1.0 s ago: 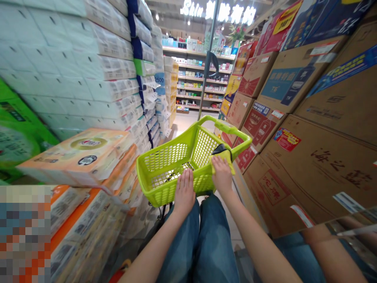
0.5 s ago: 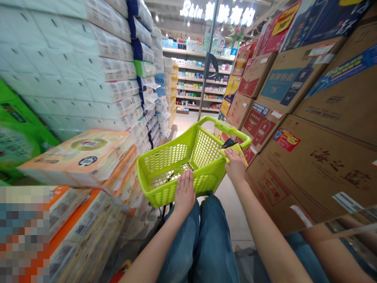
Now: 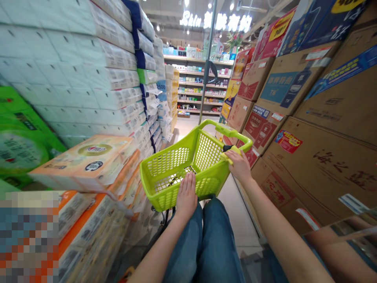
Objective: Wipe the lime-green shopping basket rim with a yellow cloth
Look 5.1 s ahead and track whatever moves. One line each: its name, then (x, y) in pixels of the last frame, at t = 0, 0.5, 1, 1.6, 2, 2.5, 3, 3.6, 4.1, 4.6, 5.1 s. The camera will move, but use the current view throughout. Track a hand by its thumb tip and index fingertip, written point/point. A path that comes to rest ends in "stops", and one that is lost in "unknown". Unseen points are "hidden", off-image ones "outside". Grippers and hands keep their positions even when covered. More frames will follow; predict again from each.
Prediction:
yellow cloth with dark patch: (233, 153) (228, 156) (223, 161) (230, 155) (237, 154) (231, 154) (234, 154) (232, 155) (228, 156) (232, 155) (237, 152)
lime-green shopping basket cart: (188, 167) (181, 167) (180, 169) stops
left hand: (193, 193)/(195, 174) (176, 190)/(180, 173) (217, 182)/(214, 160) (217, 181)/(219, 161) (216, 179)/(217, 161) stops
right hand: (230, 163)/(222, 154) (222, 166)/(216, 156) (224, 175)/(214, 163) (235, 172)/(224, 157) (236, 172)/(227, 155) (230, 169)/(221, 155) (232, 170)/(223, 155) (234, 171)/(223, 156) (230, 173)/(219, 157) (232, 173)/(223, 156) (240, 169)/(229, 153)

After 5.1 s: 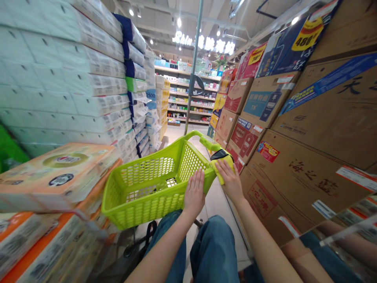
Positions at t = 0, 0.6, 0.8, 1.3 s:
yellow cloth with dark patch: (223, 163) (214, 167) stops
right hand: (225, 179)/(214, 164) (213, 184)/(204, 169) (221, 180)/(209, 167) (213, 182)/(205, 167)

